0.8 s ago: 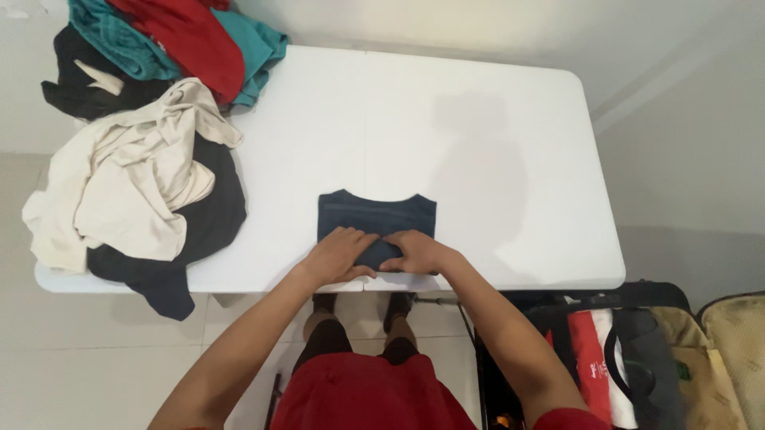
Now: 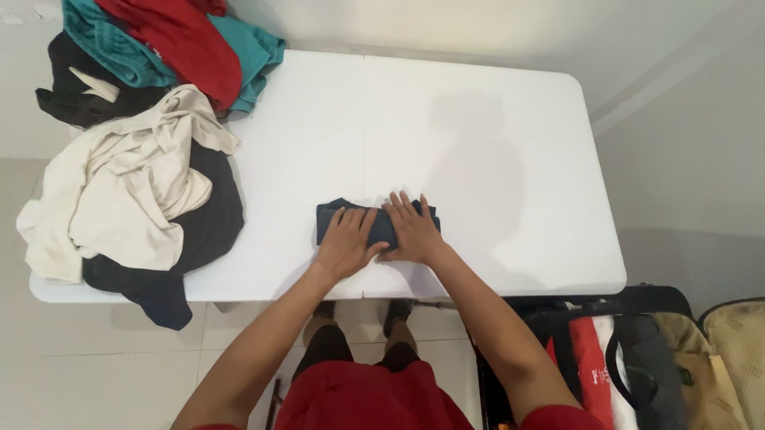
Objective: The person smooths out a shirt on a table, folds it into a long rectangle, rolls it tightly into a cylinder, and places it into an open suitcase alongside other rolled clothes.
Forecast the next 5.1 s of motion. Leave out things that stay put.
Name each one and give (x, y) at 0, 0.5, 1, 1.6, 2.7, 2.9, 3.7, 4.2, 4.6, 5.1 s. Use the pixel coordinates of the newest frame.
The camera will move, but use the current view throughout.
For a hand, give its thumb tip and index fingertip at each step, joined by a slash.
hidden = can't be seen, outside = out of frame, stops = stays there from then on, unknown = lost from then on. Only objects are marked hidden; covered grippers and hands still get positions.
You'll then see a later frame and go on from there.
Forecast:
dark blue shirt: (378, 225) (381, 220) (380, 237) (380, 233) (381, 252) (383, 251) (386, 272) (390, 280) (449, 275) (637, 352)
left hand: (387, 244)/(371, 211) (370, 239)/(371, 197) (354, 253)/(360, 218) (353, 262)/(364, 207) (364, 275)/(366, 229) (357, 274)/(359, 227) (349, 281)/(357, 252) (349, 287)/(364, 253) (407, 263)/(429, 240) (601, 308)/(656, 305)
right hand: (381, 259)/(389, 205) (400, 241)/(395, 199) (402, 254)/(402, 224) (414, 239)/(407, 201) (404, 289)/(398, 232) (408, 284)/(412, 229) (426, 296)/(425, 263) (429, 311)/(431, 275) (481, 323)/(497, 287) (641, 415)/(688, 395)

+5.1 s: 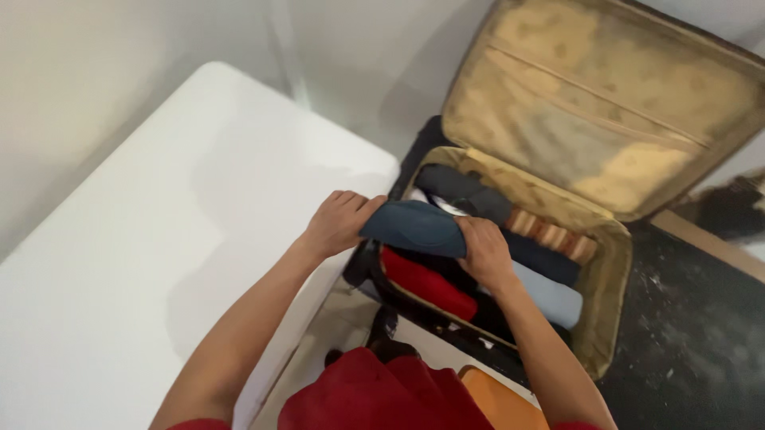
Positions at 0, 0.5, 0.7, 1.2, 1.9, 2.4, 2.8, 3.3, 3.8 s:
dark blue shirt: (415, 227) (460, 208) (452, 216) (452, 224) (451, 217) (462, 219) (459, 219) (456, 210) (456, 210)
left hand: (370, 229)/(384, 198) (420, 190)/(439, 181) (423, 193)/(431, 190) (423, 203)/(423, 203) (417, 194)/(421, 181) (434, 221)/(445, 185) (441, 232)/(455, 196) (428, 237)/(432, 220) (399, 245)/(402, 237)
right hand: (460, 250)/(458, 218) (485, 242)/(494, 208) (477, 246)/(484, 212) (481, 249)/(477, 220) (479, 244)/(487, 212) (487, 252)/(501, 219) (485, 249)/(499, 227) (482, 248)/(491, 228) (455, 283)/(458, 258)

